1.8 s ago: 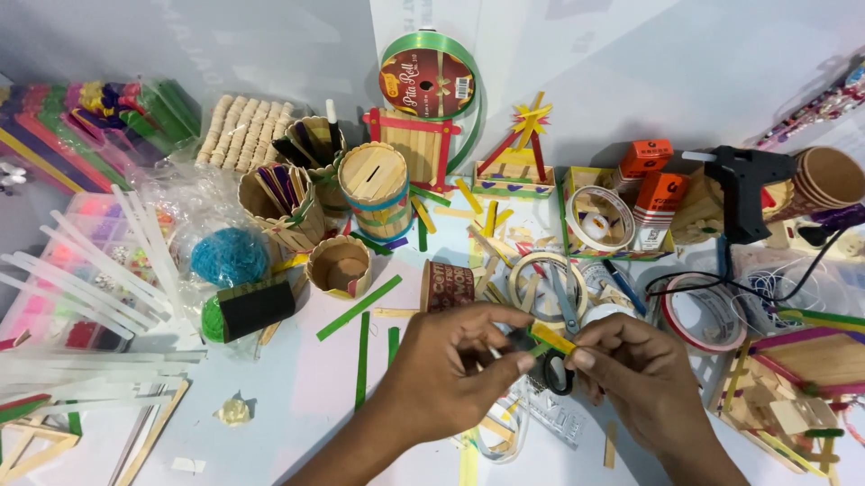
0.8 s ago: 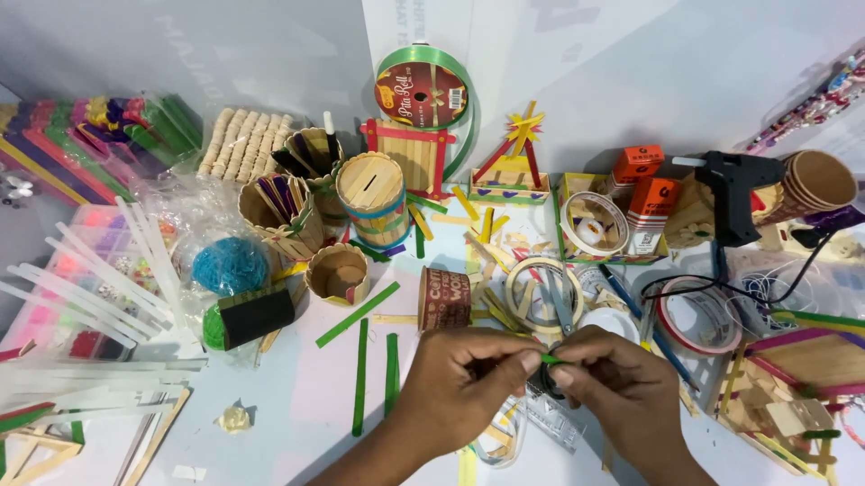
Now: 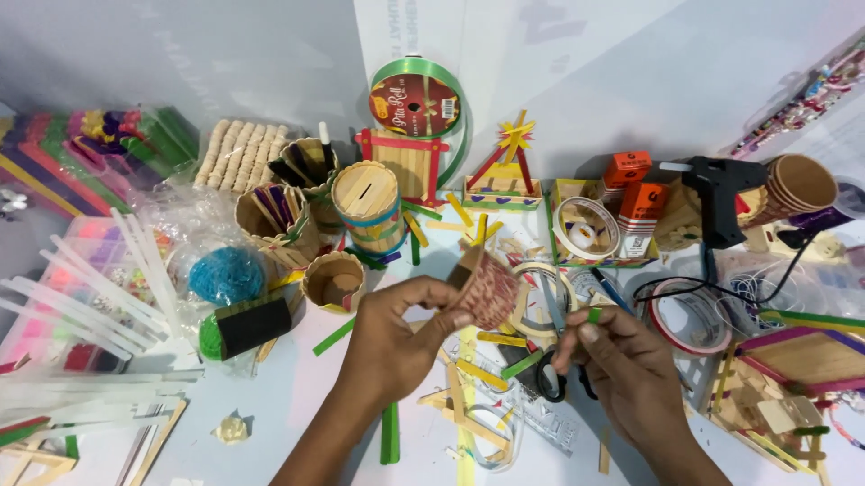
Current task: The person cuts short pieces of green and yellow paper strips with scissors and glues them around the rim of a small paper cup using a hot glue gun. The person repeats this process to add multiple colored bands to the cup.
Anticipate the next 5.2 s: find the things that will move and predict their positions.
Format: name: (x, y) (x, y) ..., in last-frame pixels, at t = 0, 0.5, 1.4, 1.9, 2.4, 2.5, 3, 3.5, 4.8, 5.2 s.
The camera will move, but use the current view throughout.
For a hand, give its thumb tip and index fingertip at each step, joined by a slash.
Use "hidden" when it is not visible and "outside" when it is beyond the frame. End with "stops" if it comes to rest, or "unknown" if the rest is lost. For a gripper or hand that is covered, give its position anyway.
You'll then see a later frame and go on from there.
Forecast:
small red printed paper cup with green and yellow strips: (485, 289) (543, 329) (536, 323) (529, 319) (470, 271) (468, 269) (438, 258) (467, 280) (476, 273) (477, 272)
black hot glue gun: (720, 190) (720, 190) (720, 190) (720, 190) (720, 190) (720, 190) (720, 190) (720, 190) (719, 184) (788, 179)
short green stick piece: (593, 316) (593, 335) (608, 361) (574, 340) (544, 321) (538, 318) (497, 310) (474, 339) (496, 352) (496, 352)
left hand: (472, 314)/(468, 310) (497, 354)/(510, 353) (521, 343)/(525, 340) (515, 339)/(511, 338) (455, 288)/(464, 282) (452, 285)/(462, 284) (418, 270)/(422, 268) (464, 304)/(456, 292) (464, 294)/(460, 268) (465, 291)/(462, 271)
right hand: (589, 330)/(567, 321) (575, 348)/(548, 335) (561, 358)/(561, 353) (553, 358)/(548, 352) (564, 320)/(541, 310) (547, 324)/(534, 316) (507, 319)/(502, 317) (489, 344)/(485, 345) (705, 215)/(724, 201) (757, 237)/(813, 168)

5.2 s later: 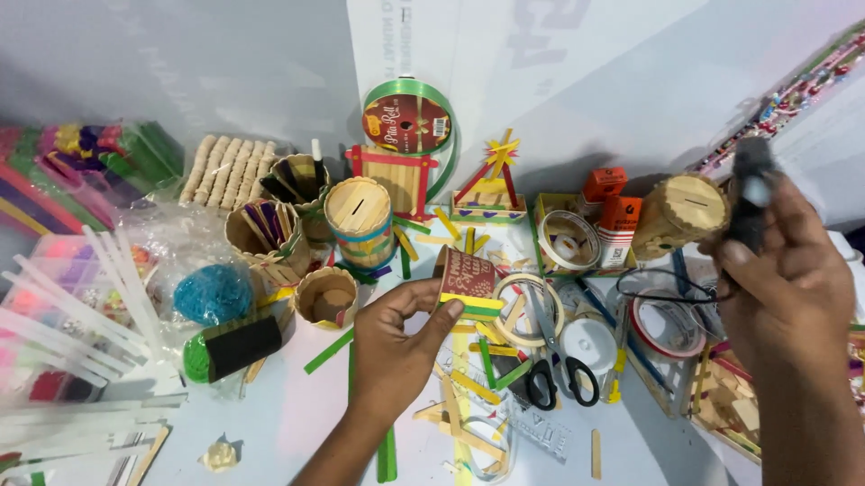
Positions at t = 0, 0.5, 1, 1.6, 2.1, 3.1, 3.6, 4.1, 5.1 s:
small red printed paper cup with green and yellow strips: (469, 283) (476, 292) (485, 298) (487, 303) (487, 303) (481, 300) (479, 297) (476, 293) (467, 289)
black hot glue gun: (750, 193) (646, 281) (578, 316) (562, 323) (559, 321) (561, 318) (565, 316) (566, 315) (679, 242)
left hand: (458, 303)/(454, 283) (469, 314)/(465, 294) (480, 325)/(472, 312) (487, 331)/(481, 316) (488, 332)/(482, 316) (483, 329)/(477, 314) (481, 326)/(475, 311) (476, 323)/(472, 308) (462, 312)/(452, 299)
right hand: (727, 246)/(771, 183) (619, 298)/(619, 278) (558, 332)/(556, 342) (538, 342)/(535, 336) (537, 338)/(534, 337) (540, 338)/(544, 342) (544, 335)/(546, 342) (547, 334)/(545, 332) (646, 256)/(654, 252)

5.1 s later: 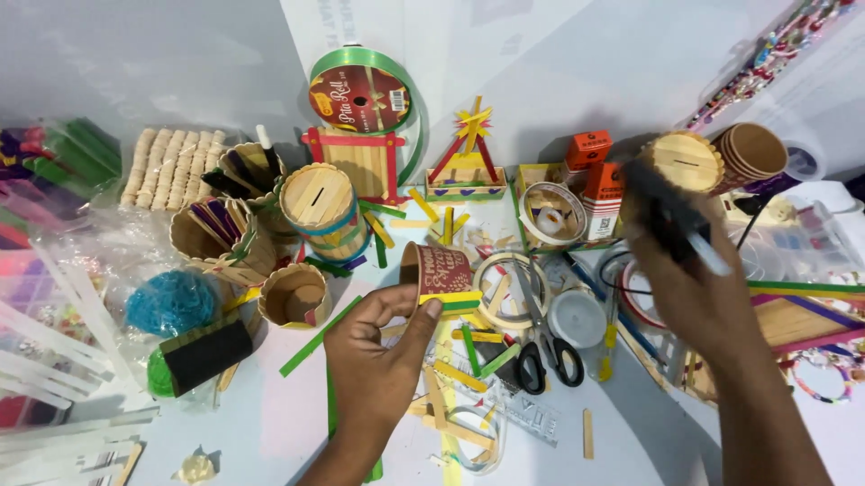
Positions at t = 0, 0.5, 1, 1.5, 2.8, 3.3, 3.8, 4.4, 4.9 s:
small red printed paper cup with green and yellow strips: (441, 278) (440, 278) (424, 265) (422, 266) (426, 269) (448, 278) (468, 285) (476, 292) (476, 294)
black hot glue gun: (668, 209) (687, 149) (686, 164) stops
short green stick piece: (470, 350) (470, 350) (470, 350) (470, 350) (487, 319) (515, 295) (503, 300) (483, 305) (480, 307)
left hand: (436, 304)/(426, 290) (435, 305)/(426, 292) (416, 294)/(406, 282) (411, 291)/(404, 278) (415, 294)/(405, 281) (438, 304)/(430, 292) (464, 318)/(455, 304) (472, 323)/(462, 310) (473, 323)/(463, 311)
right hand: (633, 227)/(642, 222) (666, 167)/(739, 125) (599, 252)/(602, 227) (489, 342)/(472, 335) (510, 325)/(512, 333) (550, 293)/(545, 291) (532, 298)/(526, 294) (513, 307)/(514, 303) (510, 307)/(510, 307)

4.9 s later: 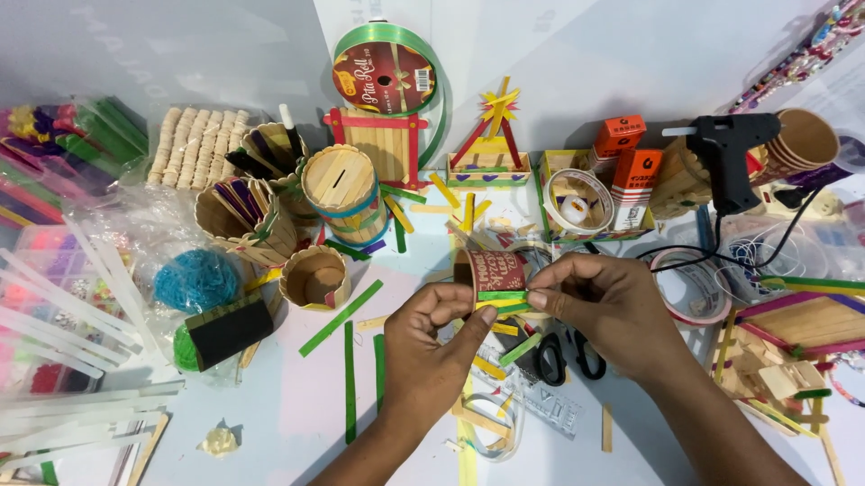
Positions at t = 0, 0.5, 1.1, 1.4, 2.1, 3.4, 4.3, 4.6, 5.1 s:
small red printed paper cup with green and yellow strips: (496, 281) (497, 281) (500, 285) (501, 286) (499, 286) (499, 290) (496, 289) (496, 290) (484, 300)
short green stick piece: (501, 294) (502, 296) (503, 300) (505, 300) (509, 300) (509, 305) (507, 302) (507, 301) (487, 311)
left hand: (493, 310)/(483, 298) (495, 311)/(485, 297) (485, 304)/(482, 297) (485, 305)/(482, 295) (481, 303)/(478, 296) (490, 305)/(497, 307) (487, 303)/(491, 304) (487, 304)/(488, 301) (510, 320)/(509, 306)
right hand: (531, 295)/(531, 296) (531, 296)/(529, 295) (527, 304)/(531, 300) (528, 301)/(535, 300) (531, 290)/(538, 291) (524, 297)/(527, 312) (525, 297)/(524, 302) (525, 297)/(525, 302) (521, 303)/(516, 314)

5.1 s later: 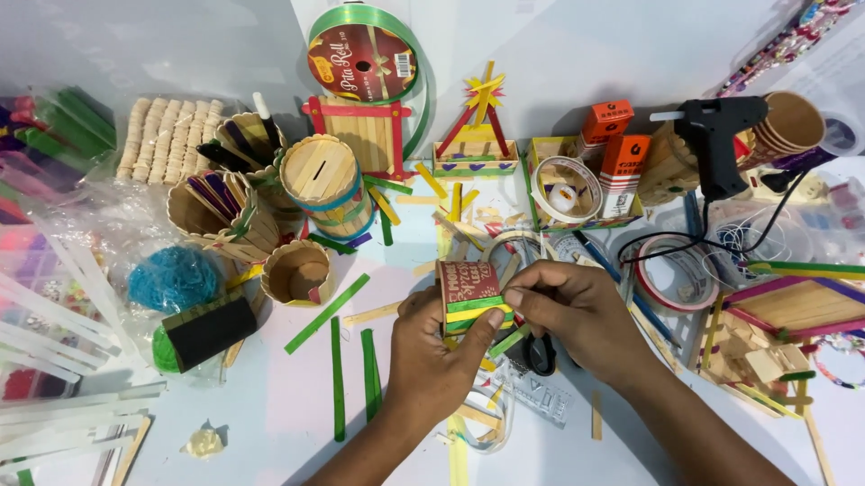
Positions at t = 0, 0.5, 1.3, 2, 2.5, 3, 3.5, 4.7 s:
small red printed paper cup with green and yellow strips: (472, 293) (472, 296) (471, 296) (484, 284) (489, 287) (489, 288) (489, 276) (494, 349)
short green stick piece: (474, 304) (473, 306) (473, 307) (492, 301) (496, 305) (509, 304) (496, 297) hidden
left hand: (497, 313)/(497, 298) (496, 315)/(493, 294) (496, 315)/(495, 297) (479, 299)/(478, 305) (490, 306)/(487, 311) (489, 309)/(484, 316) (483, 306)/(483, 301) (489, 396)/(483, 402)
right hand: (509, 295)/(504, 306) (506, 297)/(501, 309) (505, 296)/(502, 312) (501, 298)/(495, 300) (505, 300)/(498, 303) (502, 305)/(495, 306) (508, 297)/(502, 299) (396, 239)/(433, 257)

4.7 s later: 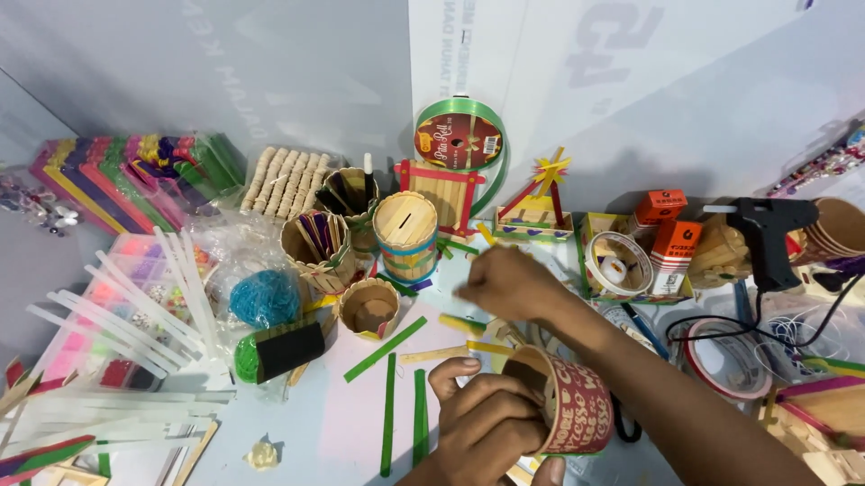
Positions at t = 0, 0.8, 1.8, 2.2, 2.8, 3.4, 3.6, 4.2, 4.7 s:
small red printed paper cup with green and yellow strips: (560, 401) (559, 398) (457, 286) (458, 288) (495, 300) (495, 303) (491, 302) (482, 297) (487, 303)
black hot glue gun: (770, 232) (770, 232) (770, 232) (770, 232) (770, 225) (809, 230) (853, 225) (740, 278) (697, 288)
short green stick piece: hidden hidden (461, 306) (460, 301) (499, 318) (499, 311) (495, 306) (479, 290) (475, 287)
short green stick piece: (461, 247) (453, 246) (490, 355) stops
left hand: (556, 443)/(542, 451) (557, 442)/(543, 447) (447, 312)/(449, 323) (444, 308)/(454, 304) (482, 323)/(491, 311) (483, 319)/(494, 298) (478, 316)/(489, 300) (462, 305)/(474, 292) (458, 306)/(458, 312)
right hand: (451, 289)/(484, 311) (458, 256)/(461, 269) (517, 286)/(512, 289) (581, 338)/(573, 335) (732, 249)/(777, 231) (769, 255)/(809, 218) (808, 263)/outside (696, 303)/(687, 288) (675, 305)/(656, 319)

